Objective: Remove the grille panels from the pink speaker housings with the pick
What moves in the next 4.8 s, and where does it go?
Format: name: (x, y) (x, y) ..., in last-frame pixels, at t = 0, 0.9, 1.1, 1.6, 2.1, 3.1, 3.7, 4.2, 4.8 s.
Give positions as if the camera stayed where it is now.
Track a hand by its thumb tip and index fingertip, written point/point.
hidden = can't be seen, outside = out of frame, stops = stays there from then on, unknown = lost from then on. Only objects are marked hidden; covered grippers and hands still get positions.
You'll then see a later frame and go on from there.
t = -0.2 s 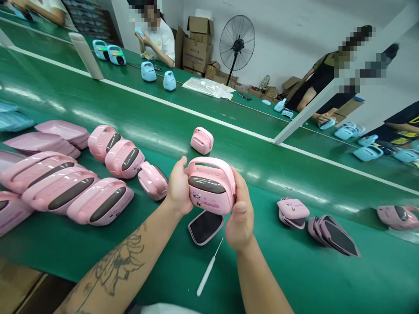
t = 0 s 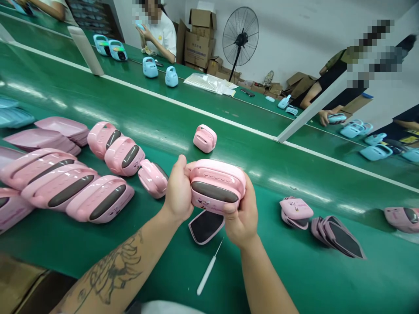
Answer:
pink speaker with handle: (217, 186) (231, 187) (230, 188) (241, 306) (244, 306) (242, 298) (249, 304) (246, 283) (237, 276)
left hand: (188, 153)/(213, 158) (251, 231)/(232, 168) (248, 227)/(230, 167) outside/(252, 280) outside/(248, 270) outside/(253, 277) outside/(252, 267) (238, 303)/(240, 251) (234, 299)/(224, 220)
right hand: (224, 206)/(235, 169) (253, 183)/(224, 169) (251, 184)/(230, 169) outside/(243, 263) outside/(231, 268) outside/(236, 272) outside/(239, 274) outside/(268, 264) (251, 285)/(248, 262)

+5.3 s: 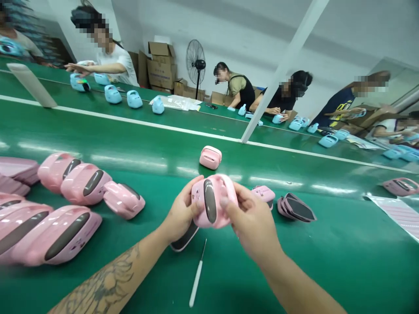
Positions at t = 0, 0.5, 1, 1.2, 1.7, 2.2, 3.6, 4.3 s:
pink speaker with handle: (213, 201) (245, 164) (254, 160) (252, 171) stops
pink speaker with handle: (211, 158) (214, 158) (215, 155) (207, 157) (165, 201) (171, 201) (169, 173) (196, 182)
pink grille panel with black backing: (185, 237) (185, 237) (185, 237) (185, 237) (184, 233) (184, 234) (200, 182) (209, 183)
left hand: (205, 199)/(202, 178) (213, 154)/(208, 149) (224, 160)/(207, 146) (214, 159)/(200, 147) (163, 207)/(160, 194) (168, 206)/(166, 194) (165, 164)/(170, 156) (205, 208)/(188, 163)
right hand: (220, 196)/(218, 182) (240, 152)/(243, 153) (243, 162)/(244, 160) (213, 196)/(209, 195) (198, 214)/(196, 217) (200, 215)/(198, 220) (220, 171)/(203, 173) (215, 172)/(196, 174)

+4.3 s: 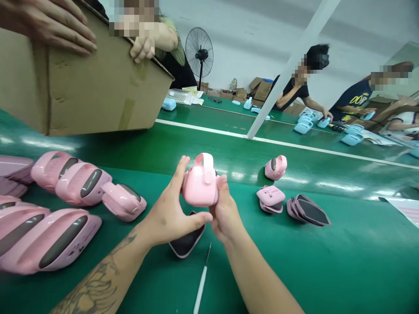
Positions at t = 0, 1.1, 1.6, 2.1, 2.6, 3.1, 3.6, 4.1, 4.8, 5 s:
pink speaker with handle: (200, 182) (173, 214) (174, 215) (173, 218) (176, 216) (175, 215) (173, 215) (157, 194) (181, 198) (183, 201)
pink grille panel with black backing: (217, 188) (180, 214) (181, 217) (179, 219) (181, 217) (180, 220) (177, 219) (160, 200) (173, 220) (173, 225)
left hand: (211, 212)/(192, 162) (178, 208)/(194, 193) (183, 214)/(195, 194) (184, 214)/(198, 197) (186, 213)/(196, 195) (184, 214)/(189, 188) (185, 213)/(188, 188) (131, 207)/(156, 169) (171, 212)/(176, 178) (174, 213)/(174, 177)
right hand: (223, 173)/(201, 174) (179, 244)/(183, 188) (182, 245)/(182, 193) (178, 251)/(180, 196) (177, 250)/(181, 191) (175, 250)/(182, 193) (177, 247)/(180, 196) (193, 204)/(174, 198) (191, 214)/(189, 186) (197, 208)/(191, 188)

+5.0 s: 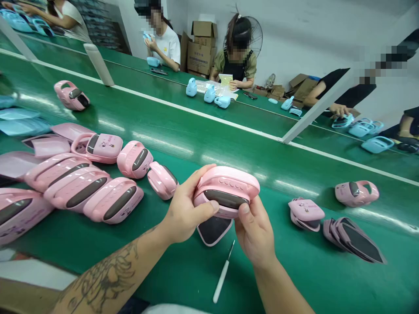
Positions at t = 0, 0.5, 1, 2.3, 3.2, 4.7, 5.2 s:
pink speaker with handle: (226, 192) (225, 196) (225, 195) (242, 246) (277, 250) (252, 182) (277, 170)
pink grille panel with black backing: (221, 212) (225, 214) (228, 212) (249, 261) (241, 248) (214, 193) (264, 182)
left hand: (221, 201)/(217, 166) (220, 209)/(221, 166) (219, 207)/(220, 168) (235, 254)/(240, 197) (231, 230)/(241, 197) (211, 151)/(225, 164) (259, 193)/(255, 153)
right hand: (241, 202)/(232, 180) (250, 202)/(242, 179) (251, 202)/(252, 180) (269, 262)/(288, 222) (254, 257)/(260, 208) (275, 198)/(250, 166) (273, 167)/(250, 162)

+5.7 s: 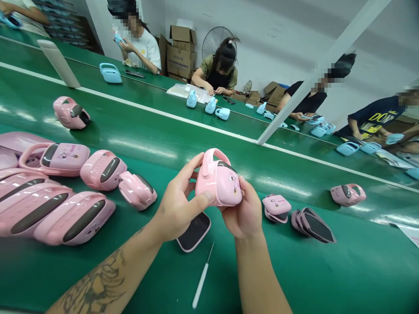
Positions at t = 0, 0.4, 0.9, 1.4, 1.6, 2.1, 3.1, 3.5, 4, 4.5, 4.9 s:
pink speaker with handle: (218, 180) (213, 177) (230, 164) (260, 173) stops
pink speaker with handle: (137, 190) (137, 190) (137, 190) (136, 189) (133, 189) (134, 194) (183, 192) (196, 191) (212, 188) (199, 194) (200, 196)
pink grille panel with black backing: (228, 186) (222, 179) hidden hidden hidden hidden hidden hidden hidden hidden hidden
pink grille panel with black backing: (194, 232) (194, 232) (194, 232) (194, 232) (193, 233) (195, 227) (193, 198) (207, 201) (208, 200) stops
left hand: (216, 193)/(210, 156) (199, 181)/(194, 164) (147, 201)/(134, 177) (136, 198)/(141, 173) (133, 196)/(128, 167) (128, 189)/(132, 173) (181, 177)/(187, 167) (200, 171)/(208, 156) (206, 214)/(226, 165) (209, 200)/(209, 175) (211, 204)/(207, 174)
right hand: (237, 174)/(222, 172) (231, 171)/(226, 171) (230, 164)/(240, 163) (206, 203)/(206, 201) (201, 214)/(199, 214) (206, 210)/(208, 213) (180, 211)/(191, 184) (191, 210)/(203, 172) (228, 173)/(200, 177) (192, 231)/(219, 173) (197, 223)/(219, 175)

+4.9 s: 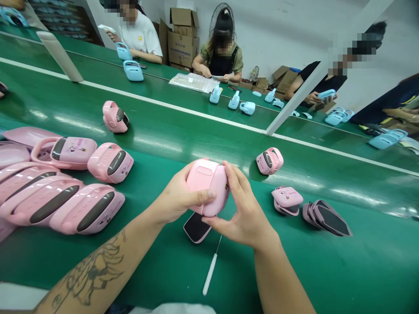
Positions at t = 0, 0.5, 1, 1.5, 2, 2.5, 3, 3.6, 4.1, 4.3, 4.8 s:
pink speaker with handle: (208, 187) (215, 186) (213, 189) (213, 189) (214, 190) (212, 189) (213, 192) (213, 194) (212, 192) (210, 190) (207, 191)
pink grille panel with black backing: (219, 191) (229, 191) (226, 193) (225, 193) (226, 193) (224, 193) (226, 197) (225, 198) (223, 196) (222, 194) (218, 198)
left hand: (219, 195)/(214, 164) (231, 194)/(218, 161) (228, 197)/(216, 164) (227, 195)/(220, 167) (228, 194)/(222, 170) (228, 190)/(220, 167) (229, 198)/(217, 164) (228, 197)/(219, 167) (228, 188)/(220, 170) (226, 189)/(216, 166) (230, 196)/(213, 165)
right hand: (205, 214)/(227, 165) (213, 214)/(237, 163) (212, 217)/(233, 165) (207, 220)/(232, 165) (206, 222)/(232, 165) (204, 224)/(231, 163) (203, 224)/(231, 168) (202, 236)/(232, 169) (199, 229)/(227, 165) (198, 231)/(226, 165) (198, 225)/(224, 172)

